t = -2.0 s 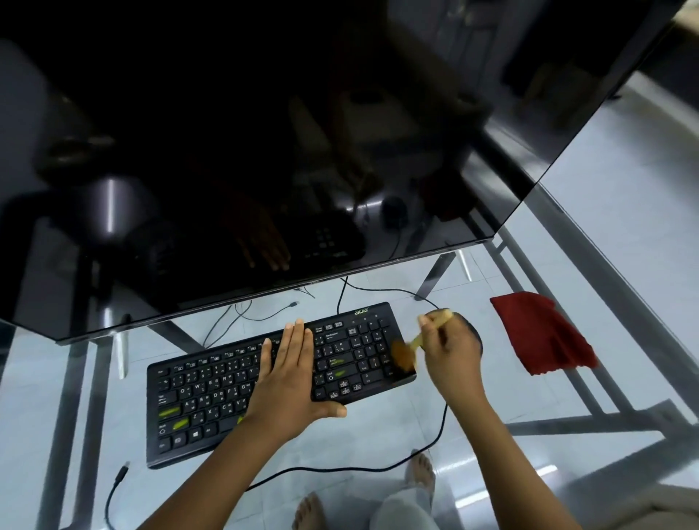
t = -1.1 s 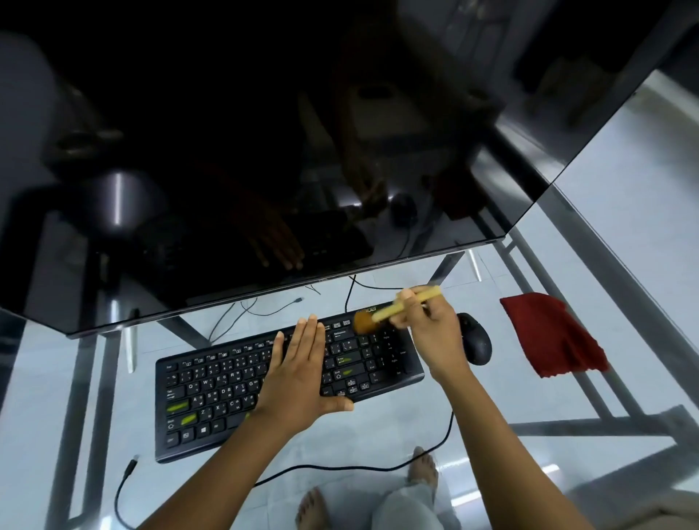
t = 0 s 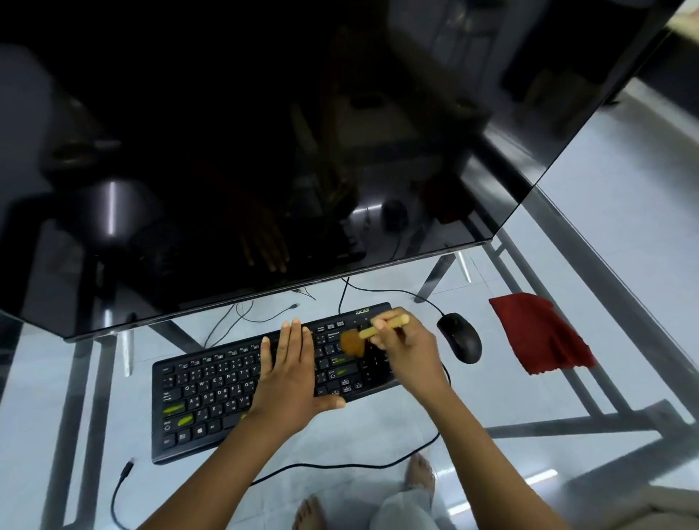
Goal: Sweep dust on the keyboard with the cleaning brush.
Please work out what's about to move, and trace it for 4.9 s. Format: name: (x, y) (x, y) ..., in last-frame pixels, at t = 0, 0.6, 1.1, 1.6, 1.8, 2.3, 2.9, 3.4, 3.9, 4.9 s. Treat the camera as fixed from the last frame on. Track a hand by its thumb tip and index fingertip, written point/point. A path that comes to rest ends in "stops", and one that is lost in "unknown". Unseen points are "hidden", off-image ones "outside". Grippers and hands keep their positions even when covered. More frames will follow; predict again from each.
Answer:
yellow-handled cleaning brush: (375, 330) (343, 324) (310, 340) (282, 340) (257, 363) (228, 378) (174, 345) (149, 354) (218, 380) (214, 356)
left hand: (347, 393)/(303, 321) (321, 407)/(273, 332) (287, 414)/(242, 356) (218, 444)/(154, 391) (210, 448)/(146, 399) (205, 446)/(140, 400) (205, 444)/(136, 399) (203, 443)/(128, 402) (201, 444)/(130, 401) (203, 444)/(134, 399)
right hand: (382, 320)/(377, 323) (343, 318)/(339, 321) (310, 332)/(303, 337) (289, 330)/(282, 336) (264, 345)/(260, 353) (234, 357)/(228, 367) (172, 335)/(169, 346) (151, 348)/(144, 361) (222, 369)/(215, 379) (213, 341)/(209, 349)

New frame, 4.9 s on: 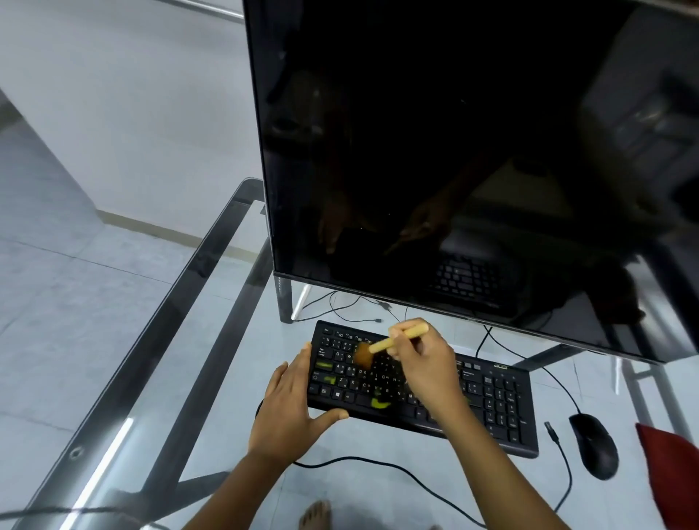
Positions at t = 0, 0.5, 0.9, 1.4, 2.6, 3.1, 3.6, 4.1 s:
yellow-handled cleaning brush: (390, 343) (357, 320) (384, 339) (416, 349) (448, 414) (452, 392) (434, 358) (460, 369)
left hand: (349, 409)/(310, 343) (349, 409)/(310, 344) (349, 410)/(310, 343) (349, 408)/(312, 344) (417, 429)/(397, 342) (408, 418)/(382, 356) (409, 419)/(386, 352) (411, 412)/(385, 350)
right hand: (394, 331)/(389, 335) (362, 313)/(355, 319) (387, 330)/(383, 335) (422, 346)/(415, 349) (460, 402)/(454, 404) (461, 385)/(455, 385) (440, 347)/(435, 351) (471, 362)/(465, 365)

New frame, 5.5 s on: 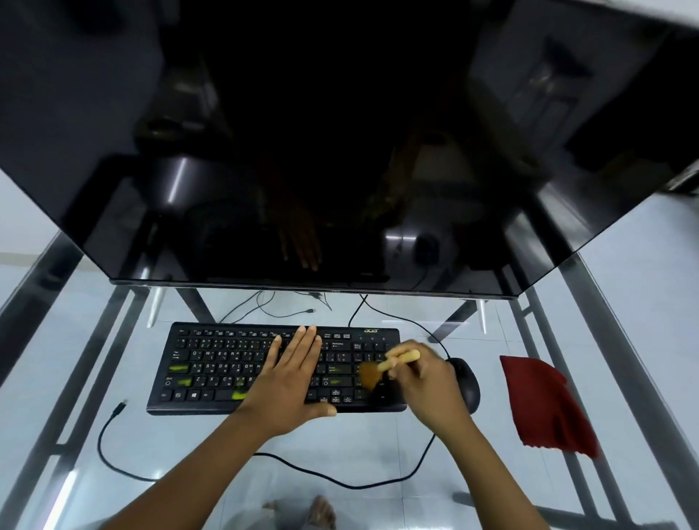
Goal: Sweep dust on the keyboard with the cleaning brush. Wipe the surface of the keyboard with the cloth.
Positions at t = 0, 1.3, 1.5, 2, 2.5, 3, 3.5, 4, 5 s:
yellow-handled cleaning brush: (389, 364) (501, 386) (491, 393) (493, 401) stops
dark red cloth: (546, 405) (546, 405) (546, 405) (547, 401) (372, 357) (346, 368) (370, 360) (351, 374) (358, 413)
left hand: (340, 409)/(317, 332) (455, 392)/(445, 332) (461, 396)/(455, 339) (409, 379)/(398, 325) (310, 405)/(282, 321) (312, 410)/(293, 325) stops
right hand: (394, 358)/(387, 361) (507, 402)/(513, 406) (493, 406)/(502, 402) (524, 388)/(523, 376) (375, 339)/(370, 327) (326, 385)/(312, 353) (351, 348)/(349, 332) (321, 375)/(335, 378) (347, 426)/(320, 394)

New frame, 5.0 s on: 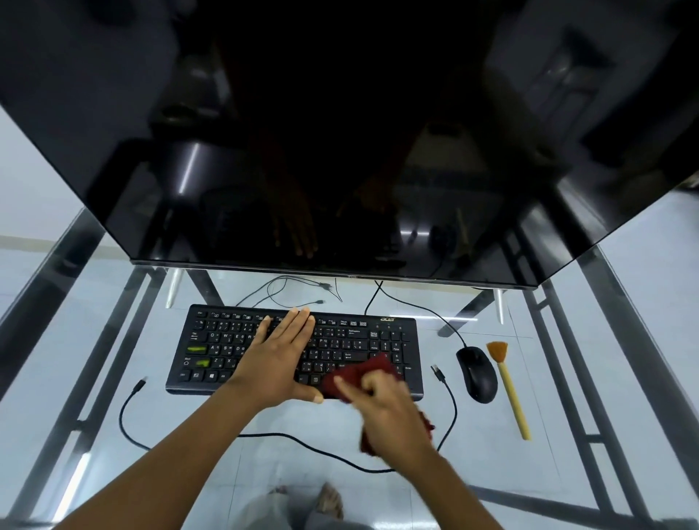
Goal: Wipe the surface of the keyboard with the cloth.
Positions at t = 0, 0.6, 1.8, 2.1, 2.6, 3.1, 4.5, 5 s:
dark red cloth: (374, 397) (384, 398) (411, 384) (408, 361) (400, 345) (383, 348) (321, 358) (312, 335)
left hand: (327, 394)/(312, 310) (327, 395)/(311, 310) (326, 394)/(309, 310) (327, 396)/(310, 311) (326, 398)/(310, 310) (326, 398)/(311, 311) (240, 392)/(193, 305) (210, 388)/(190, 304)
right hand: (363, 410)/(337, 377) (364, 416)/(343, 382) (408, 365)/(408, 339) (410, 342)/(414, 329) (387, 348)/(386, 315) (356, 348)/(359, 315) (306, 372)/(287, 333) (308, 330)/(298, 300)

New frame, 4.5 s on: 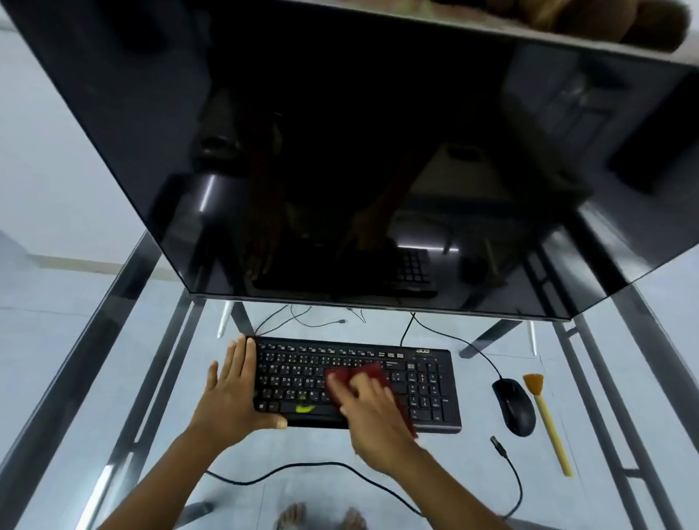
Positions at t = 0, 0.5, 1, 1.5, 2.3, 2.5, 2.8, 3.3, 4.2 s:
dark red cloth: (369, 392) (361, 368) (379, 381) (351, 403) (359, 410) (318, 405) (363, 393) (318, 366) (336, 372)
left hand: (293, 423)/(246, 337) (266, 419)/(243, 336) (262, 420)/(240, 336) stops
right hand: (351, 403)/(333, 366) (352, 362)/(342, 333) (368, 380)/(367, 351) (334, 428)/(314, 403) (348, 435)/(330, 409) (308, 422)/(288, 403) (342, 395)/(341, 369) (304, 365)/(304, 336) (322, 366)/(325, 340)

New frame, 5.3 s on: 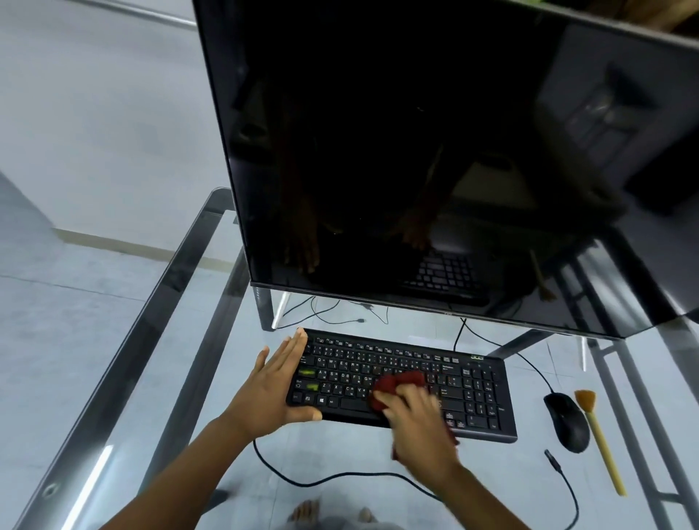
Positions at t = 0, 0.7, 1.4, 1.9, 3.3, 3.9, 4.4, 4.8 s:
dark red cloth: (408, 402) (334, 380) (317, 386) (320, 368) (347, 362) (323, 403) (322, 383) (328, 351)
left hand: (325, 415)/(302, 330) (315, 420)/(300, 331) (312, 420)/(299, 328) (313, 412)/(300, 326) (314, 415)/(296, 327) (301, 425)/(296, 327) (302, 424)/(296, 328) (319, 419)/(295, 329)
right hand: (387, 424)/(377, 399) (327, 391)/(314, 371) (307, 393)/(288, 382) (305, 368)/(292, 359) (333, 366)/(321, 344) (306, 424)/(294, 411) (313, 383)/(300, 376) (324, 347)/(314, 339)

